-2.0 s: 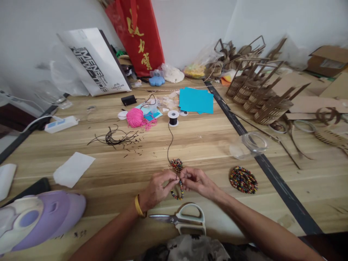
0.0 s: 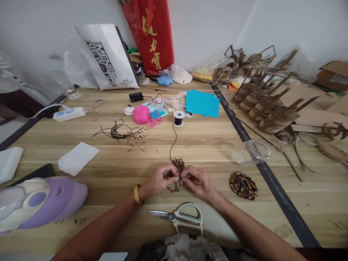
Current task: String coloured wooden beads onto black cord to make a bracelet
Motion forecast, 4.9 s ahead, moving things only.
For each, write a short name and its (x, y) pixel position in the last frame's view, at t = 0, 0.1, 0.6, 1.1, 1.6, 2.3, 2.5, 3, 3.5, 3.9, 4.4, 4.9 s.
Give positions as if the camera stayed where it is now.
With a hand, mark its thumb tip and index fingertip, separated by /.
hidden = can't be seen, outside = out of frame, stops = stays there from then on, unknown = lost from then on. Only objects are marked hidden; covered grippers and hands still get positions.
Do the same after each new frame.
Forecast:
left hand: (181, 179)/(176, 180) (181, 179)/(176, 180) (181, 179)/(176, 180) (180, 175)/(177, 179) (181, 180)/(177, 182) (180, 176)/(177, 177) (178, 172)/(177, 173) (183, 179)/(179, 181) (183, 183)/(178, 184) (180, 181)/(178, 182) stops

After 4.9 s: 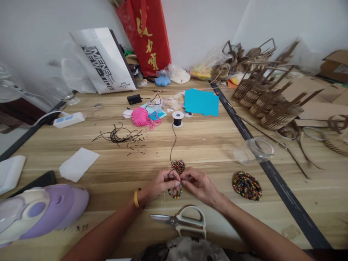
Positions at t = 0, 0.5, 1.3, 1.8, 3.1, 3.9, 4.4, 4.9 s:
left hand: (182, 183)/(179, 184) (182, 184)/(179, 185) (176, 176)/(175, 182) (175, 170)/(176, 183) (177, 176)/(174, 181) (180, 179)/(177, 178) (181, 181)/(180, 182) (182, 183)/(179, 184)
right hand: (182, 182)/(180, 182) (185, 184)/(183, 186) (185, 185)/(188, 190) (185, 186)/(184, 190) (184, 183)/(183, 188) stops

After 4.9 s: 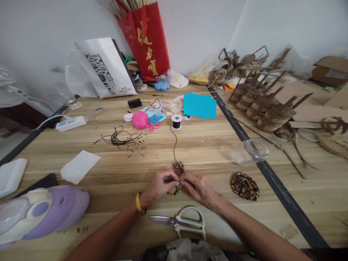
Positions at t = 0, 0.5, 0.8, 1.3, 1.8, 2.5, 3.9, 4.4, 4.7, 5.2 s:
right hand: (182, 183)/(181, 187) (182, 182)/(182, 187) (182, 182)/(183, 187) (182, 180)/(184, 185) (182, 180)/(184, 184) (180, 180)/(182, 184) (181, 182)/(183, 180) (179, 184)/(183, 188) (179, 184)/(179, 186) (180, 181)/(181, 181)

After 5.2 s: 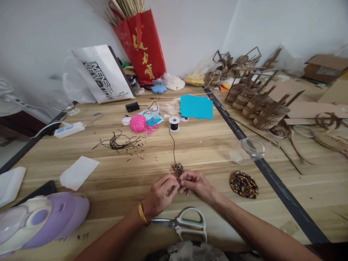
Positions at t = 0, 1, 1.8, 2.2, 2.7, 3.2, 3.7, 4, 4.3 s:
multicoloured bead bracelet: (170, 191) (172, 185) (175, 184) (175, 187) (175, 186) (173, 185) (171, 187) (175, 186) (176, 187)

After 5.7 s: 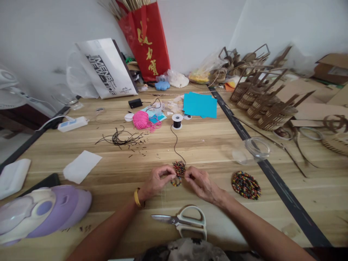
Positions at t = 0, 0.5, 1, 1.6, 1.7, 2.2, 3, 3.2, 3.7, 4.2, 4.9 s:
left hand: (177, 176)/(175, 178) (179, 179)/(177, 180) (179, 180)/(179, 182) (179, 181)/(179, 183) (180, 181)/(179, 183) (179, 180)/(179, 182) (179, 176)/(178, 182) (179, 179)/(178, 183) (179, 184)/(179, 185) (178, 184)/(178, 187) (176, 180)/(177, 185)
right hand: (187, 179)/(186, 182) (184, 181)/(182, 178) (182, 182)/(183, 184) (183, 182)/(184, 185) (183, 182)/(184, 185) (182, 182)/(183, 185) (181, 180)/(183, 185) (181, 180)/(183, 185) (182, 181)/(184, 186) (181, 184)/(182, 188) (181, 182)/(181, 188)

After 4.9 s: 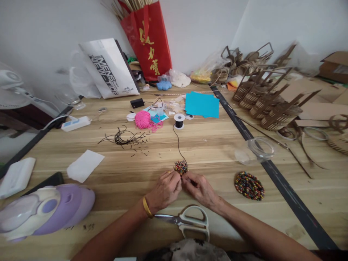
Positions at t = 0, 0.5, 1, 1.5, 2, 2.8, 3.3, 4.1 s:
multicoloured bead bracelet: hidden (176, 176) (176, 184) (176, 186) (178, 185) (181, 182) (177, 185) (172, 189)
left hand: (179, 180)/(180, 185) (179, 178)/(183, 172) (182, 180)/(183, 181) (182, 180)/(181, 183) (180, 187)/(186, 189) (182, 176)/(181, 179) (183, 178)/(181, 182) (180, 182)/(179, 184)
right hand: (184, 181)/(183, 187) (185, 179)/(181, 182) (185, 181)/(183, 183) (191, 176)/(194, 183) (188, 173)/(193, 184) (199, 165)/(196, 162) (185, 183)/(180, 183) (184, 180)/(191, 189)

